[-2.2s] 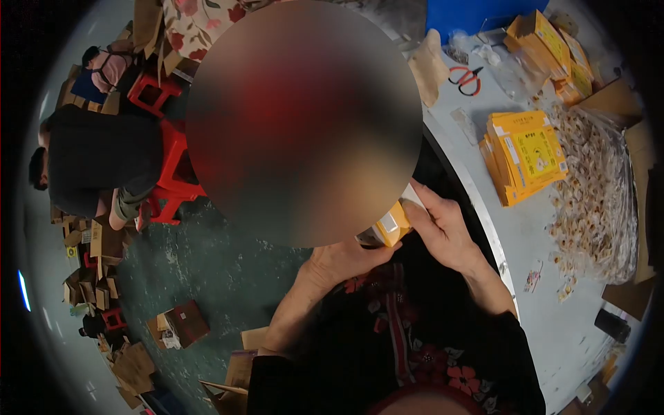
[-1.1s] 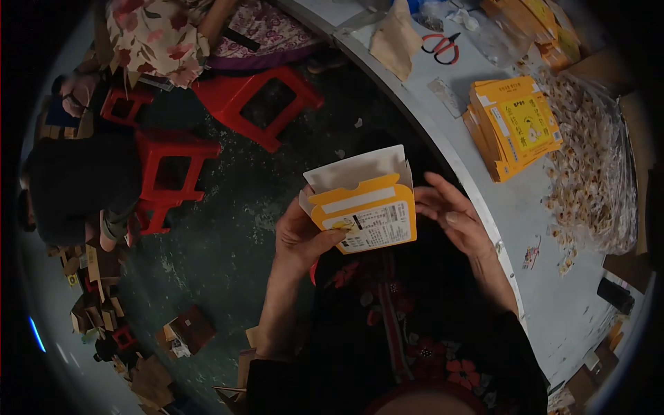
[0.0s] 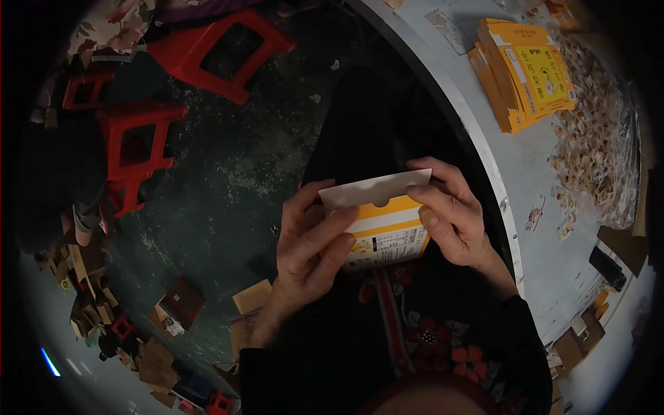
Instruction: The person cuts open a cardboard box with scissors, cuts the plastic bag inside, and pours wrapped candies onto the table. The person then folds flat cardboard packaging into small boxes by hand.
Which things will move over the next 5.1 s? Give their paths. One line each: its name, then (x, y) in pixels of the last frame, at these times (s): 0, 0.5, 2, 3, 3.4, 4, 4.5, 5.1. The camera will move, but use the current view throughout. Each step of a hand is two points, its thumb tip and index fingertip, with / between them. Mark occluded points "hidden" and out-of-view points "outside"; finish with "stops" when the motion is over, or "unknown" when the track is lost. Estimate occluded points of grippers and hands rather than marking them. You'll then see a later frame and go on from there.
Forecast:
yellow cardboard candy box: (382, 226) (382, 228) (382, 216) (378, 218) (380, 216) (433, 138) (416, 132) (387, 125)
left hand: (347, 236)/(344, 203) (355, 251)/(344, 223) (360, 249)/(330, 185) (356, 251)/(327, 187) (357, 250)/(326, 187) (362, 230)/(337, 171) (366, 172)/(372, 145) (338, 149)/(344, 118)
right hand: (420, 217)/(406, 190) (423, 223)/(412, 185) (411, 244)/(413, 170) (407, 242)/(406, 176) (408, 242)/(406, 177) (478, 148)/(463, 131) (465, 149)/(454, 132) (431, 142)/(414, 121)

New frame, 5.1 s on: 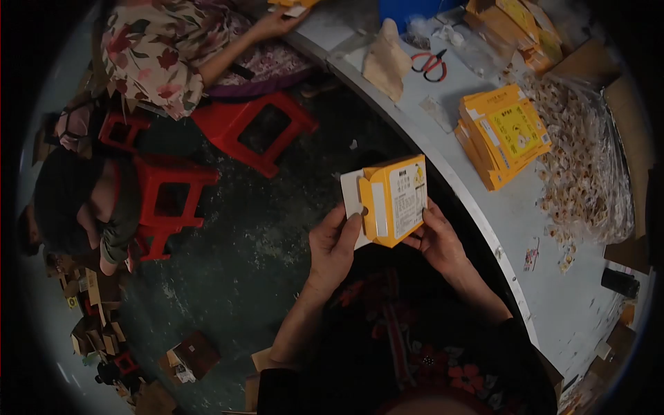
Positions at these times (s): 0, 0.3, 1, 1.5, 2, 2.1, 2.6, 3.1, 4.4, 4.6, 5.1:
yellow cardboard candy box: (391, 200) (382, 193) (378, 196) (360, 209) (373, 219) (373, 220) (374, 223) (367, 227) (375, 257) (374, 263) (370, 260)
left hand: (357, 219)/(361, 198) (347, 210)/(350, 190) (344, 213)/(348, 195) (322, 217)/(326, 203) (333, 216)/(338, 204) (334, 216)/(339, 204) (335, 219)/(338, 207) (330, 224)/(334, 211) (362, 237)/(366, 234) (359, 241)/(366, 239) (353, 233)/(362, 235)
right hand: (425, 210)/(414, 195) (424, 208)/(419, 193) (424, 211)/(422, 195) (437, 200)/(436, 182) (429, 205)/(427, 190) (428, 206)/(425, 190) (425, 209)/(422, 194) (421, 213)/(420, 187) (397, 276)/(391, 255) (395, 269)/(392, 245) (381, 285)/(378, 260)

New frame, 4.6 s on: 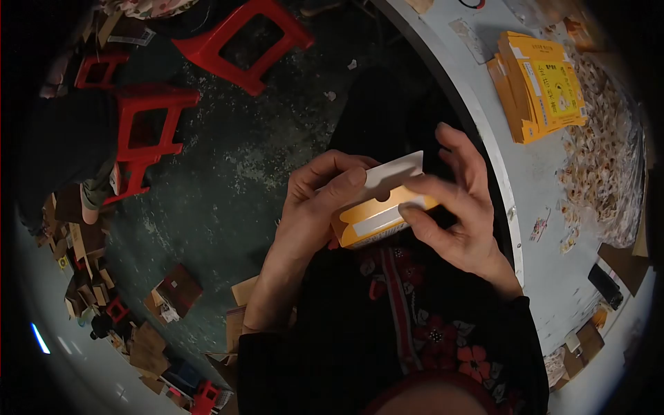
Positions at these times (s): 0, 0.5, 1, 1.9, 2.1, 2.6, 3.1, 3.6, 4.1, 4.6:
yellow cardboard candy box: (382, 207) (374, 201) (385, 188) (380, 142) (422, 90) (424, 144) (424, 170) (416, 165) (418, 172) (419, 138)
left hand: (363, 173)/(372, 172) (355, 160)/(367, 165) (362, 154)/(374, 150) (353, 151)/(331, 95) (339, 141)/(294, 79) (392, 175)/(389, 127) (390, 197)/(389, 147) (388, 182)/(386, 145) (395, 192)/(395, 148) (416, 174)/(413, 101)
right hand: (409, 218)/(411, 185) (383, 234)/(384, 201) (416, 231)/(417, 123) (420, 182)/(420, 120) (460, 124)/(470, 70) (460, 158)/(442, 74) (479, 161)/(470, 141) (452, 200)/(454, 181) (441, 204)/(448, 190) (446, 150)/(433, 139)

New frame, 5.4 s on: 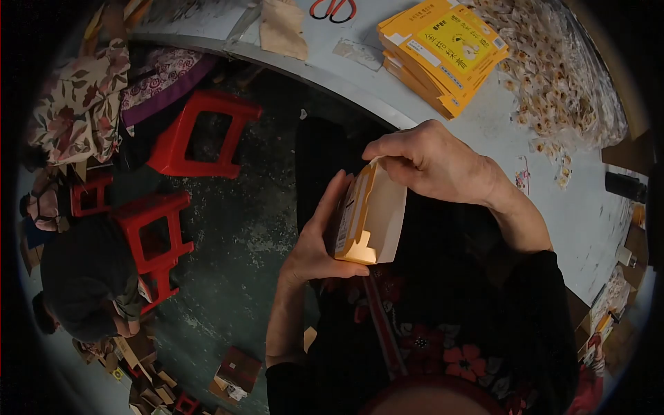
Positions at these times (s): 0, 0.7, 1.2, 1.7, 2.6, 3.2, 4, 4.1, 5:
yellow cardboard candy box: (368, 215) (389, 199) (460, 190) (487, 214) (474, 181) (451, 182) (416, 157) (429, 160) (428, 147)
handful of wrapped candies: hidden hidden hidden hidden hidden hidden (549, 137) (543, 124) (500, 125)
left hand: (369, 273)/(341, 174) (366, 219)/(353, 167) (447, 242)/(454, 148) (441, 240)/(481, 156) (478, 239)/(464, 130) (441, 228)/(449, 182) (410, 214)/(419, 160) (422, 219)/(431, 162) (423, 208)/(427, 153)
right hand: (391, 164)/(371, 156) (438, 191)/(424, 164) (484, 196)/(471, 184) (518, 203)/(518, 178) (502, 163)/(503, 150) (504, 158)/(512, 148) (532, 138)/(547, 129) (522, 126)/(538, 114) (557, 163)/(566, 155)

